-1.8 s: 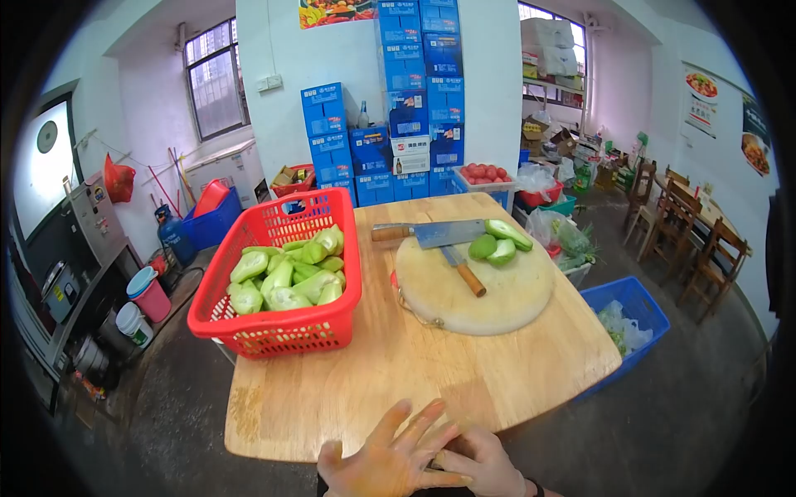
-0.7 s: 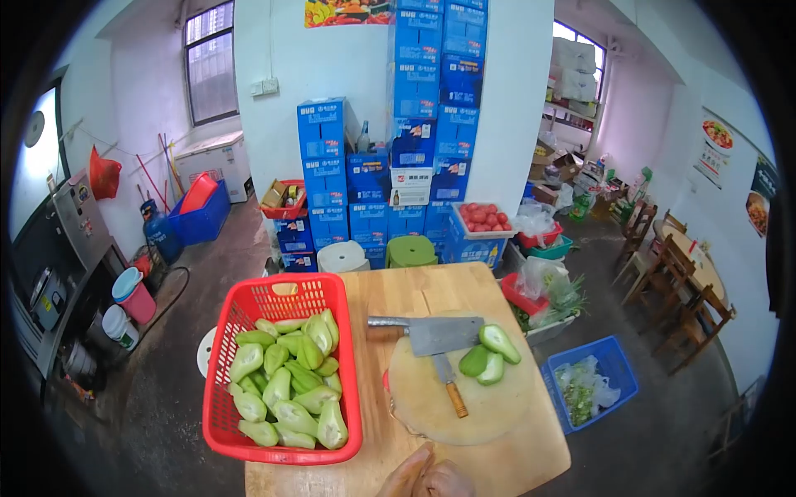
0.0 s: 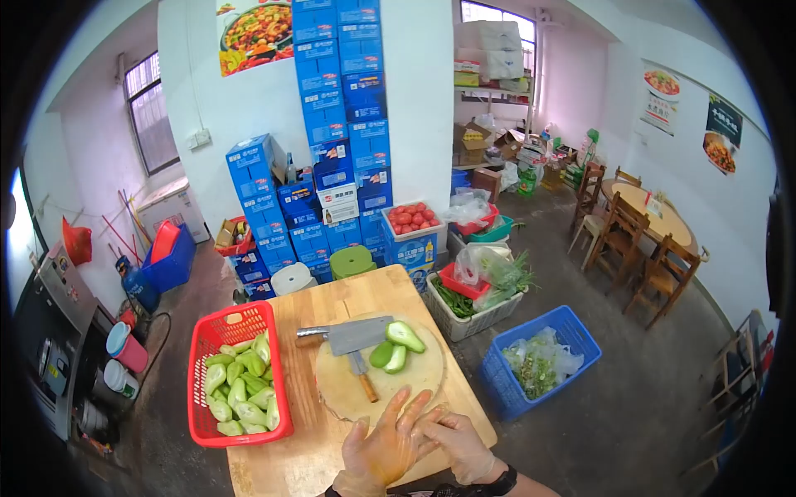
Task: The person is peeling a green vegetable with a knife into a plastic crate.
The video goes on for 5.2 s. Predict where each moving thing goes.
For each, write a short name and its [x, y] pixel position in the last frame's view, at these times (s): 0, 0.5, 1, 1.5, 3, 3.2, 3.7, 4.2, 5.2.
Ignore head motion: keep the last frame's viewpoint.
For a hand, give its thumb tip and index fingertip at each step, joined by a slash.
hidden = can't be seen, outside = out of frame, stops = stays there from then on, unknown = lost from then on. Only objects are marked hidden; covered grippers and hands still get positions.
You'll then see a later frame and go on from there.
left hand: [357, 417]/[409, 385] [384, 382]/[434, 369] [372, 368]/[418, 366] [452, 355]/[480, 333] [557, 344]/[523, 313] [561, 344]/[527, 312] [525, 346]/[522, 331] [574, 355]/[577, 361] [570, 340]/[558, 328]
right hand: [423, 421]/[418, 424] [470, 404]/[457, 398] [438, 398]/[428, 392] [505, 366]/[502, 362] [538, 343]/[544, 337] [543, 346]/[549, 338] [570, 293]/[538, 306] [597, 282]/[547, 285] [570, 290]/[534, 298]

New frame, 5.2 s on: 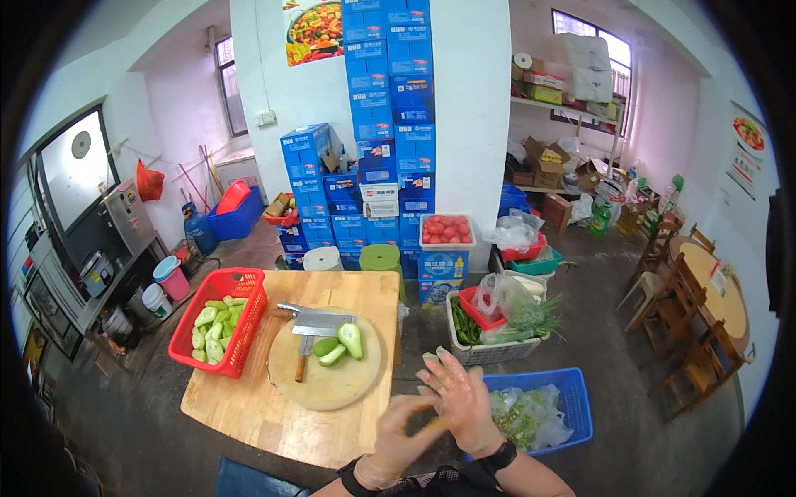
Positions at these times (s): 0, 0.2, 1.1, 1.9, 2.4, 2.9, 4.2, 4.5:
left hand: [446, 420]/[434, 400] [462, 430]/[455, 417] [466, 420]/[468, 411] [461, 422]/[446, 411] [452, 426]/[444, 421] [466, 423]/[460, 408] [481, 434]/[479, 427] [487, 427]/[478, 420]
right hand: [475, 364]/[439, 352] [457, 356]/[446, 350] [439, 364]/[456, 340] [461, 334]/[438, 325] [481, 340]/[465, 329] [479, 339]/[465, 326] [449, 355]/[470, 325] [432, 376]/[444, 349]

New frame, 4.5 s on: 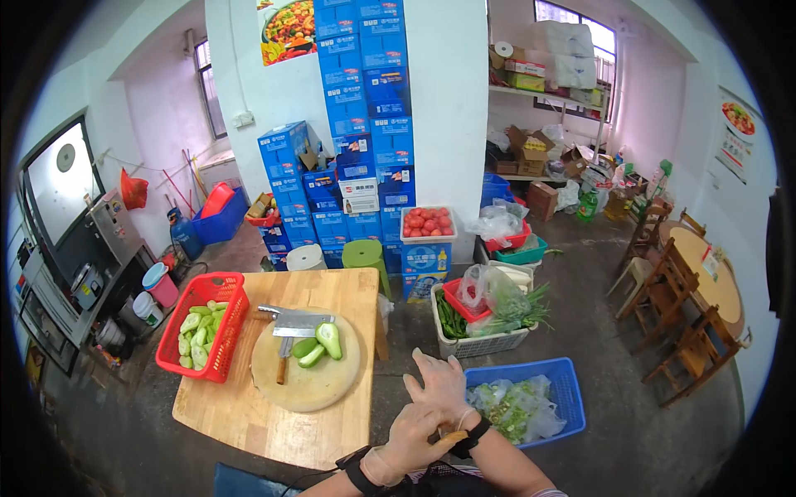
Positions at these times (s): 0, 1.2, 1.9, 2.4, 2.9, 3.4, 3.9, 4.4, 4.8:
wooden-handled peeling knife: [284, 358] [284, 358] [284, 358] [282, 354] [287, 387] [387, 403] [475, 445] [536, 465] outside
left hand: [460, 430]/[450, 423] [393, 458]/[388, 462] [350, 444]/[342, 442] [294, 366]/[286, 361] [301, 404]/[302, 407] [389, 420]/[391, 407] [355, 389]/[342, 388] [346, 342]/[316, 333] [340, 345]/[315, 332]
right hand: [406, 376]/[418, 348] [524, 451]/[521, 455] [486, 454]/[488, 458] [480, 438]/[477, 437] [484, 446]/[483, 445] [382, 405]/[373, 411] [500, 436]/[498, 435] [530, 473]/[525, 482] outside

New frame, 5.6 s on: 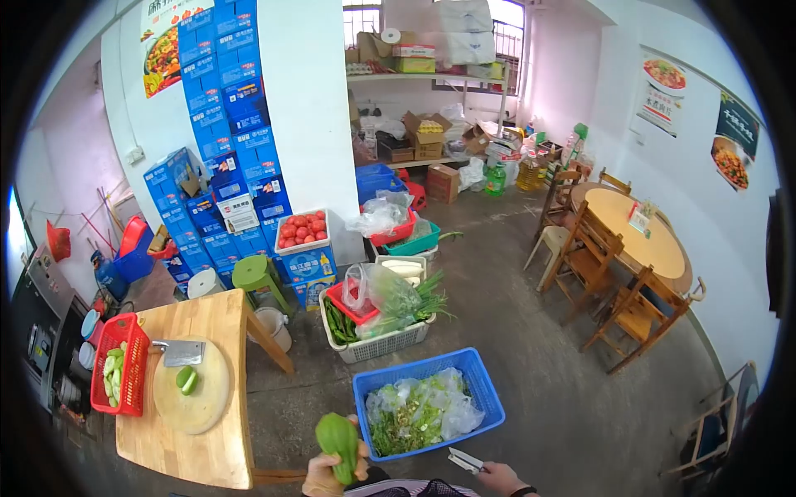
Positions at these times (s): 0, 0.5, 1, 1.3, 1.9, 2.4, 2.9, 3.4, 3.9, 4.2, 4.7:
wooden-handled peeling knife: [476, 467] [480, 393] [506, 372] [495, 390] [490, 376] [512, 392] [504, 402] [504, 391] [507, 395] [493, 400] [492, 407]
green chayote half: [337, 445] [418, 407] [475, 409] [473, 423] [480, 417] [480, 416] [492, 433] [485, 430] [487, 419] [488, 424] [485, 433]
left hand: [330, 452]/[350, 421] [390, 386]/[428, 380] [441, 410]/[466, 387] [440, 423]/[461, 399] [466, 409]/[465, 401] [497, 405]/[461, 418] [497, 426]/[475, 433] [491, 426]/[466, 429] [490, 413]/[464, 416] [497, 420]/[479, 421] [496, 431]/[475, 436]
right hand: [476, 472]/[481, 470] [478, 403]/[483, 399] [510, 379]/[506, 375] [499, 393]/[499, 389] [494, 382]/[491, 376] [514, 389]/[512, 384] [504, 398]/[503, 391] [508, 393]/[505, 386] [509, 395]/[507, 387] [494, 395]/[491, 389] [494, 399]/[491, 397]

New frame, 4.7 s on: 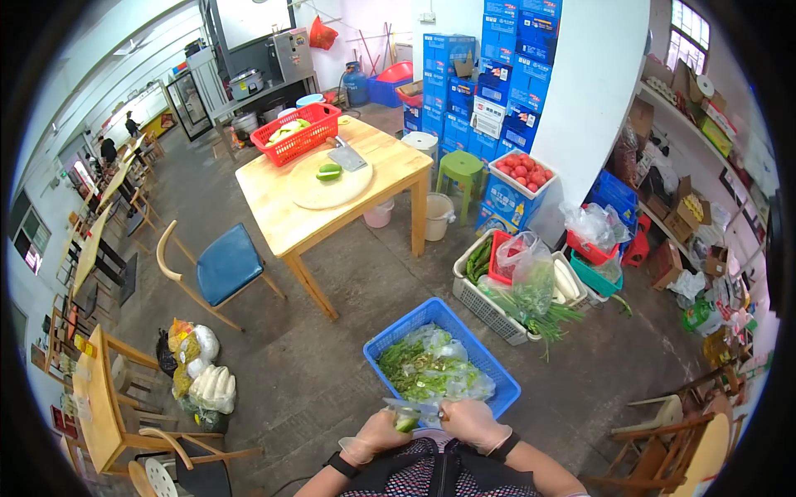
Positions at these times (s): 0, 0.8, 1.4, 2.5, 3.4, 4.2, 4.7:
wooden-handled peeling knife: [433, 413] [440, 412] [442, 416] [447, 408] [416, 402] [434, 420] [416, 406]
green chayote half: [405, 420] [415, 423] [410, 419] [416, 418] [377, 407] [404, 428] [380, 416]
left hand: [411, 430]/[403, 413] [420, 429]/[415, 408] [417, 424]/[409, 400] [409, 424]/[403, 402] [391, 409]/[393, 400] [418, 438]/[416, 421] [399, 424]/[401, 415]
right hand: [446, 413]/[449, 411] [454, 417]/[457, 415] [455, 418]/[459, 417] [461, 411]/[462, 409] [419, 407]/[425, 403] [444, 424]/[445, 421] [424, 416]/[430, 413]

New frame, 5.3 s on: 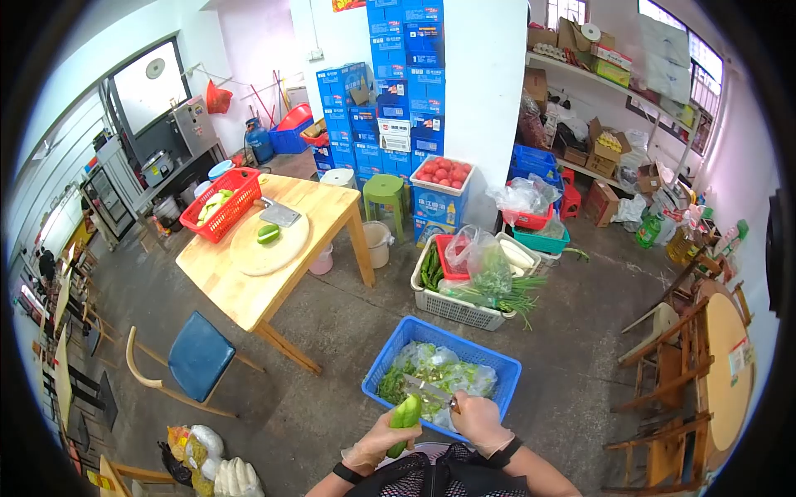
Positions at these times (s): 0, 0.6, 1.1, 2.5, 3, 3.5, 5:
left hand: [421, 426]/[421, 414] [422, 419]/[413, 400] [424, 418]/[417, 401] [431, 417]/[430, 411] stops

